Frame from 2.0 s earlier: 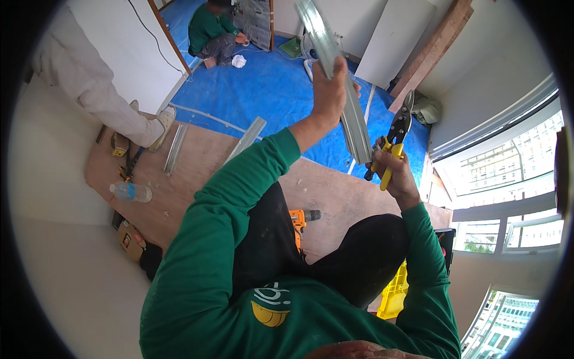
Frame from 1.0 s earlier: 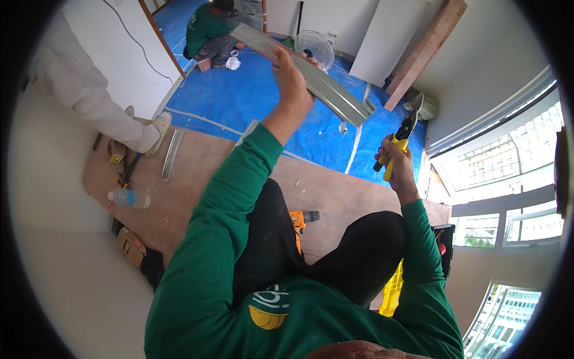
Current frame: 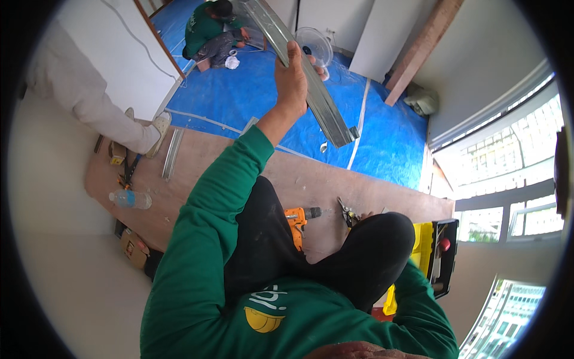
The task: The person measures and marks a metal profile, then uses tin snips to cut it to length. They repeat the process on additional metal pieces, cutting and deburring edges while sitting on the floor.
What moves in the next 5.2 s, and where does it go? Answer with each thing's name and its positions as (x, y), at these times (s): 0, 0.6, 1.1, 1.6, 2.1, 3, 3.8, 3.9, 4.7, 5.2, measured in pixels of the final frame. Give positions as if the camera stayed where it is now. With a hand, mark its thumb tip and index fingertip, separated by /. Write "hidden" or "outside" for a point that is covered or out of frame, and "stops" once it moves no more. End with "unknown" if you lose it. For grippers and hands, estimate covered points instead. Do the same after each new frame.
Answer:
galvanized metal profile: (305, 74) (330, 69) (321, 70) (338, 72) (329, 71) (343, 73) (373, 81) (375, 80) (328, 85) (338, 90)
left hand: (292, 40)/(297, 51) (340, 53)/(336, 59) (326, 45)/(328, 54) (347, 51)/(346, 57) (328, 44)/(334, 51) (333, 48)/(354, 59) (384, 77)/(384, 87) (369, 65)/(377, 78) (319, 37)/(334, 51) (329, 39)/(341, 51)
right hand: (350, 219)/(356, 207) (361, 150)/(371, 158) (356, 148)/(368, 159) (356, 154)/(364, 161) (360, 148)/(370, 160) (371, 143)/(370, 140) (367, 155)/(369, 152) (367, 152)/(369, 151) (371, 148)/(372, 150) (370, 150)/(371, 146)

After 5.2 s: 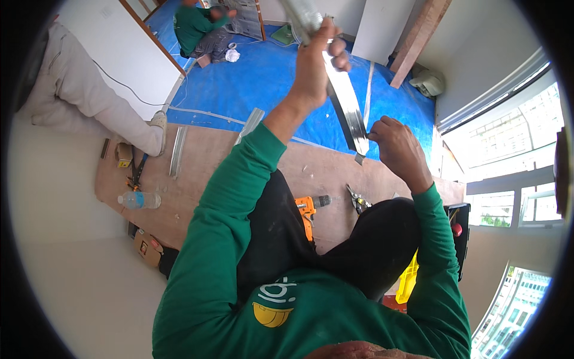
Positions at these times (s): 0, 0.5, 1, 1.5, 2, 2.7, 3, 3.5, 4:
galvanized metal profile: (335, 74) (328, 72) (296, 68) (300, 55) (313, 61) (314, 53) (303, 64) (293, 66) (327, 33)
yellow-handled tin snips: (359, 202) (359, 202) (359, 202) (359, 202) (359, 202) (359, 202) (359, 202) (357, 204) (398, 135)
left hand: (320, 22)/(335, 34) (313, 24)/(330, 35) (259, 24)/(281, 30) (290, 25)/(302, 36) (287, 24)/(307, 32) (309, 27)/(313, 20) (262, 22)/(274, 16) (305, 33)/(294, 34) (323, 45)/(317, 37)
right hand: (375, 134)/(375, 130) (371, 144)/(375, 140) (384, 151)/(394, 150) (365, 130)/(374, 131) (374, 130)/(379, 133) (352, 140)/(359, 135) (392, 137)/(389, 138) (365, 215)/(372, 207) (393, 165)/(395, 143)

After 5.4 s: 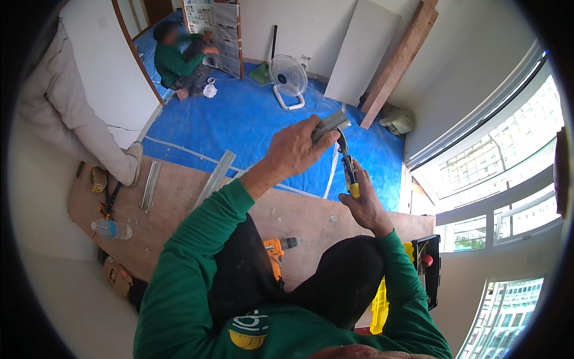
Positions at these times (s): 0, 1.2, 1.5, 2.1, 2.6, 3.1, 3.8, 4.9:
galvanized metal profile: (316, 135) (314, 146) (313, 147) (312, 144) (316, 148) (258, 157) (244, 114) (271, 126)
yellow-handled tin snips: (349, 169) (342, 183) (343, 181) (346, 178) (345, 178) (345, 182) (347, 198) (333, 202)
left hand: (339, 135)/(316, 133) (333, 148)/(313, 147) (332, 148)/(310, 146) (336, 160)/(312, 142) (314, 159)/(313, 142) (299, 147)/(303, 133) (274, 132)/(293, 128) (289, 146)/(302, 149)
right hand: (343, 196)/(357, 161) (338, 207)/(339, 188) (341, 203)/(344, 189) (344, 196)/(349, 191) (341, 200)/(347, 193) (343, 204)/(349, 202) (355, 223)/(359, 202) (353, 217)/(356, 208)

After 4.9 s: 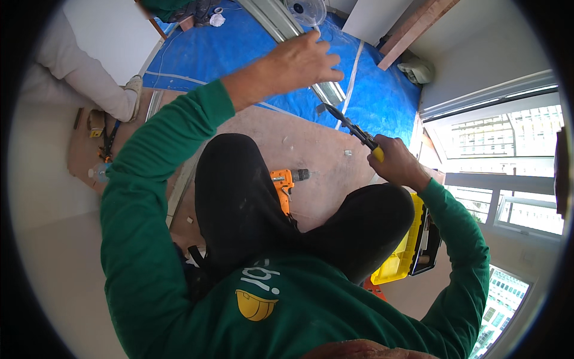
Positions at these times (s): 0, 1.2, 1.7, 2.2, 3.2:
galvanized metal profile: (294, 43) (272, 74) (277, 75) (295, 42) (328, 29)
yellow-handled tin snips: (359, 134) (398, 65) (368, 54) (389, 73) (350, 120)
left hand: (313, 67)/(328, 72) (322, 74)/(323, 55) (325, 76)/(327, 55) (328, 69)/(351, 59) (354, 26)/(345, 27)
right hand: (375, 154)/(379, 145) (373, 75)/(375, 65) (362, 78)/(381, 63) (371, 82)/(368, 78) (356, 149)/(356, 118)

